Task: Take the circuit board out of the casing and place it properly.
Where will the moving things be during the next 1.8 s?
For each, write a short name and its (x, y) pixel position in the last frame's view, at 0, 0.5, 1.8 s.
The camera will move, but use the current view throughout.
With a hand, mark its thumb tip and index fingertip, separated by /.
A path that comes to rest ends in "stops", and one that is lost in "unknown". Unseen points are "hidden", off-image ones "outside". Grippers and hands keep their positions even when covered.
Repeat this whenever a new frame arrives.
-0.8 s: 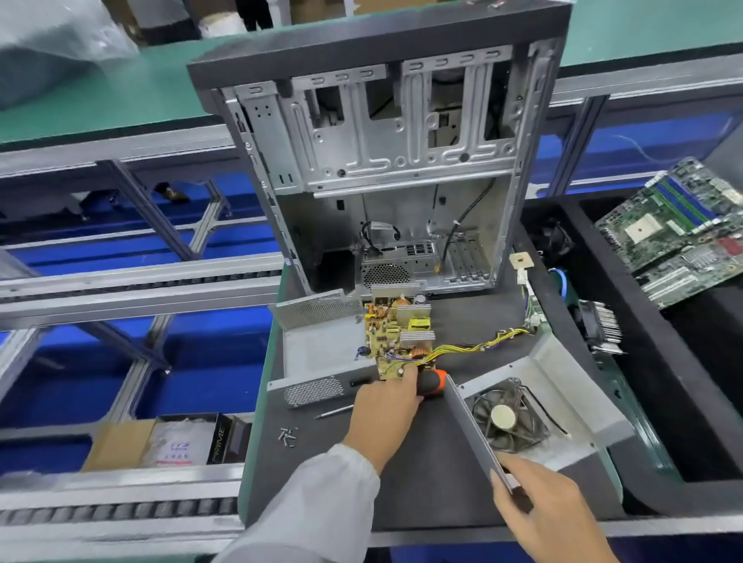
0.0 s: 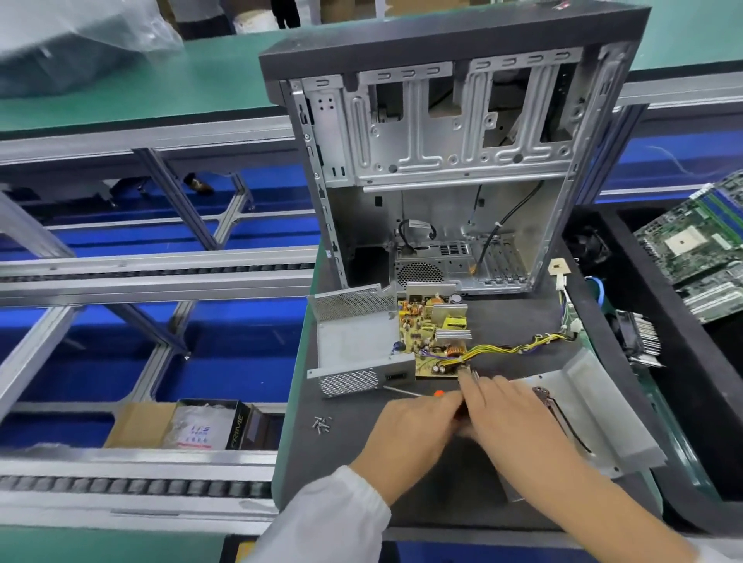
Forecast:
screwdriver with orange and black handle: (438, 397) (408, 434) (375, 529)
left hand: (460, 416)/(465, 397) (295, 413)/(310, 400) outside
right hand: (462, 423)/(464, 365) (431, 500)/(436, 456) (375, 555)/(389, 544)

